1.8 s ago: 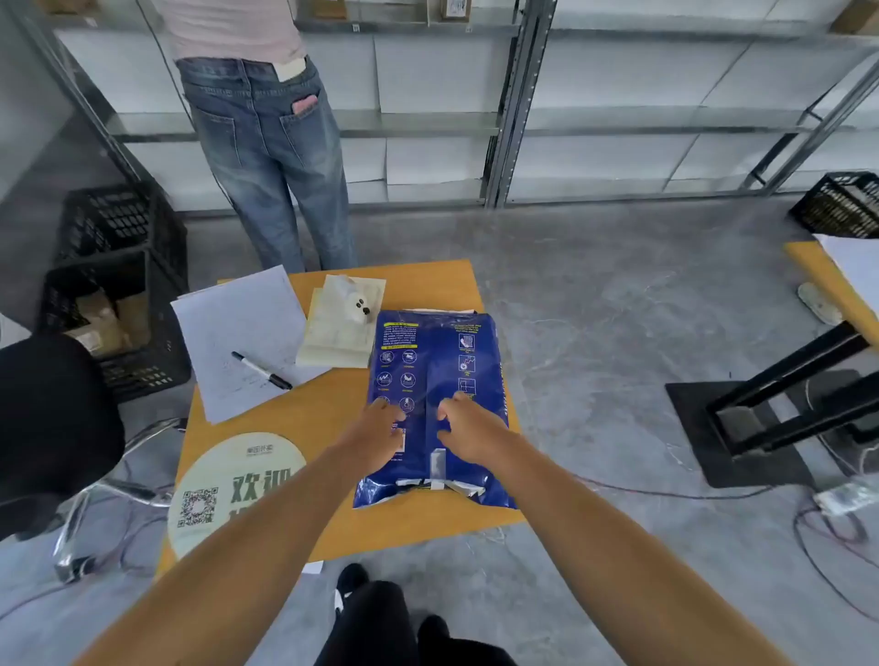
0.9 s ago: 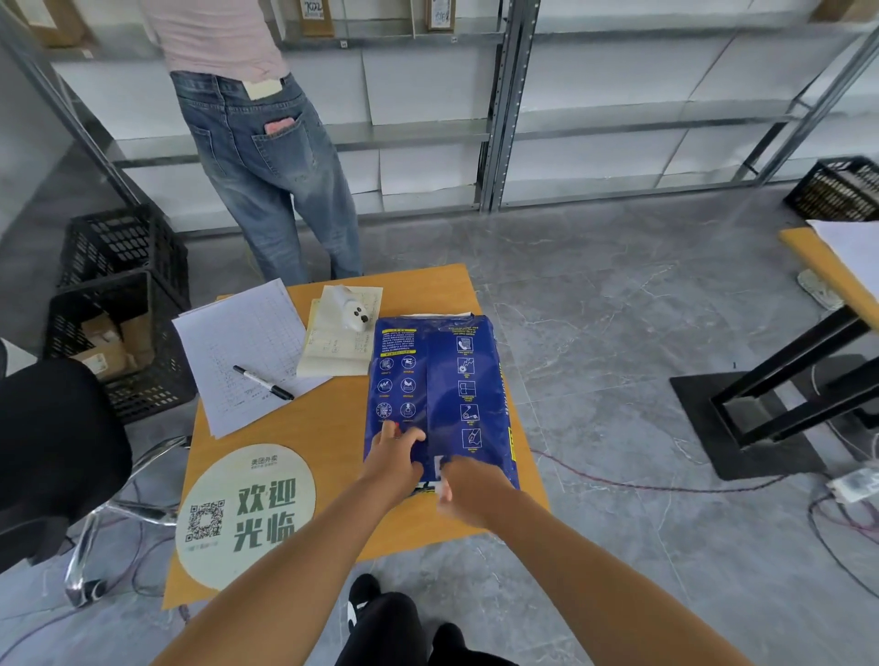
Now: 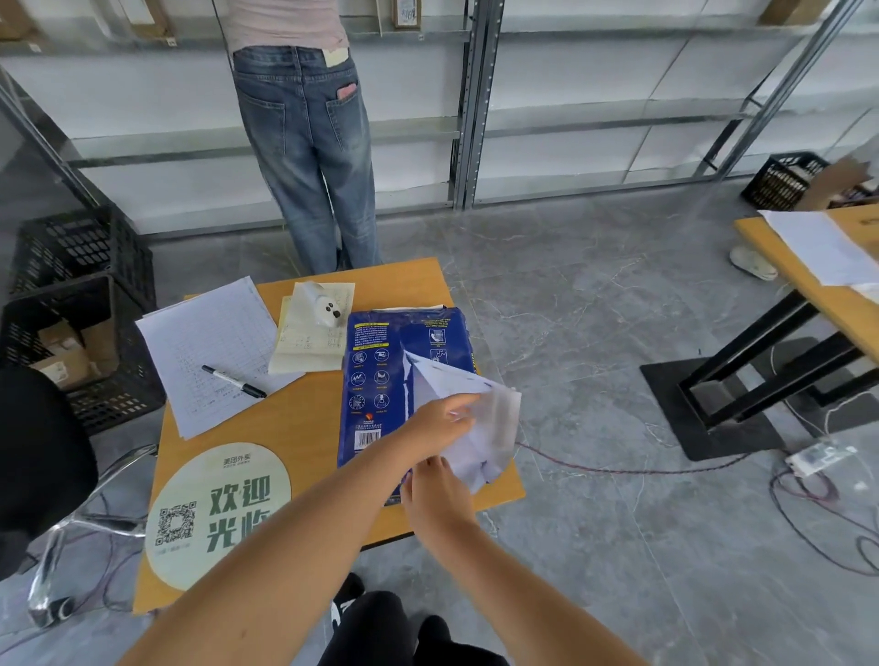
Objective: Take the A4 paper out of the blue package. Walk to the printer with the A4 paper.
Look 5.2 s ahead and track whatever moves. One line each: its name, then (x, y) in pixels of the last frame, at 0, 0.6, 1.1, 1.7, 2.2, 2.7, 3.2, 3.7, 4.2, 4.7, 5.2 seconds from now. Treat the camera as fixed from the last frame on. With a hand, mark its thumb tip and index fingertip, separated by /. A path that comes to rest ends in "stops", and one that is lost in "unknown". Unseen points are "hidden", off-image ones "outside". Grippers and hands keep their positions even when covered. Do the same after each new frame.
stack of white A4 paper: hidden (413, 429) (413, 429) (413, 429) (413, 429) (413, 429) (410, 440) (413, 446) (414, 449) (414, 482) (370, 615)
left hand: (472, 420)/(481, 397) (430, 460)/(407, 471) (341, 469)/(342, 474) (341, 471)/(342, 478) (352, 467)/(341, 478) (351, 476)/(341, 480) (356, 475)/(357, 476) (362, 451)/(364, 459) (372, 456)/(373, 462) (363, 496)/(365, 488) (309, 579)/(318, 557)
right hand: (410, 472)/(418, 455) (460, 468)/(473, 433) (486, 457)/(486, 460) (484, 458)/(489, 451) (482, 447)/(486, 443) (473, 462)/(483, 459) (470, 466)/(476, 462) (458, 449)/(467, 457) (455, 439)/(461, 451) (467, 480)/(469, 464) (465, 610)/(460, 571)

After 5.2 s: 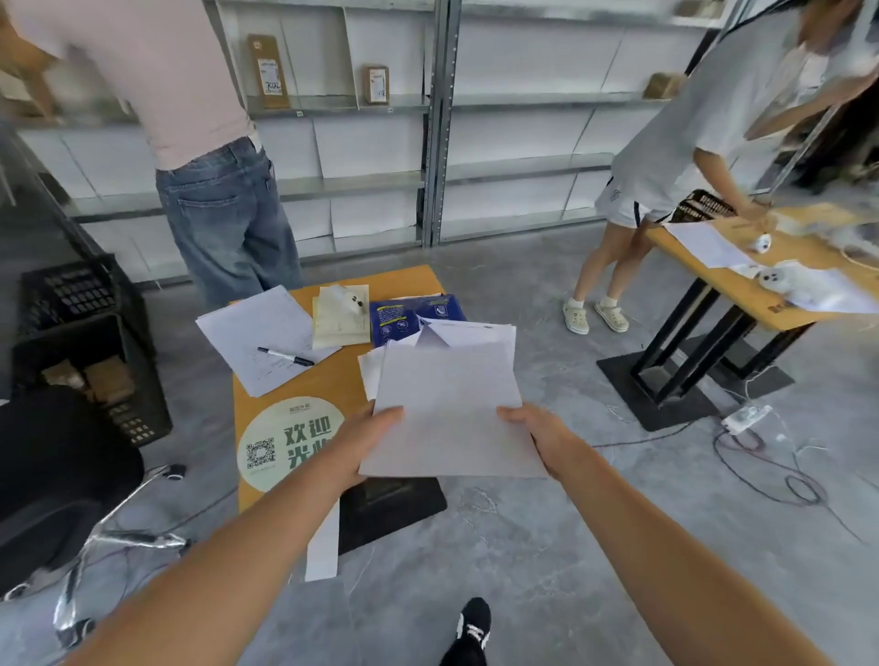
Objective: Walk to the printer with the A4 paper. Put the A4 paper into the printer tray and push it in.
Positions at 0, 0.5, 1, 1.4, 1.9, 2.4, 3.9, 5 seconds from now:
stack of white A4 paper: (449, 409) (670, 441) hidden hidden hidden hidden hidden hidden
left hand: (404, 409)/(402, 408) (615, 421)/(605, 380) unknown
right hand: (501, 415)/(493, 405) (769, 478)/(757, 451) unknown

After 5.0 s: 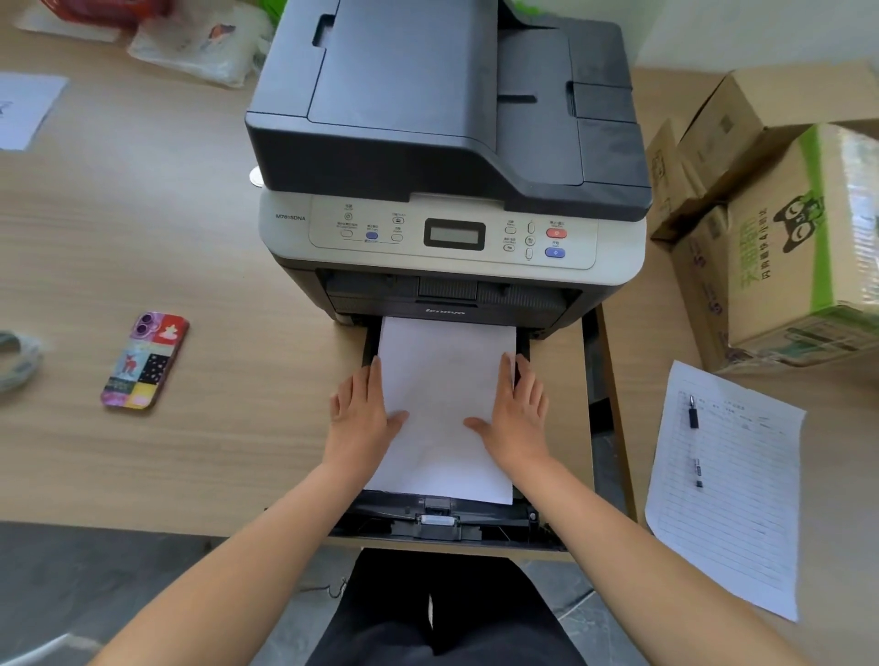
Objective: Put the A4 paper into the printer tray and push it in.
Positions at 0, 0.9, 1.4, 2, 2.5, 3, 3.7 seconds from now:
stack of white A4 paper: (444, 409) (441, 408) (441, 408) (441, 408) (443, 372) (441, 343) hidden
black printer paper tray: (444, 442) (444, 442) (444, 442) (439, 439) (439, 406) (436, 375) (441, 339)
left hand: (407, 414)/(372, 361) (361, 442)/(355, 439) (349, 429)/(355, 430) (384, 471)/(365, 437) (387, 475)/(383, 425) (386, 404)/(376, 414) (389, 361)/(386, 350)
right hand: (462, 415)/(509, 353) (532, 439)/(533, 428) (537, 441)/(539, 434) (519, 448)/(532, 431) (539, 411)/(545, 389) (512, 428)/(477, 419) (498, 378)/(495, 361)

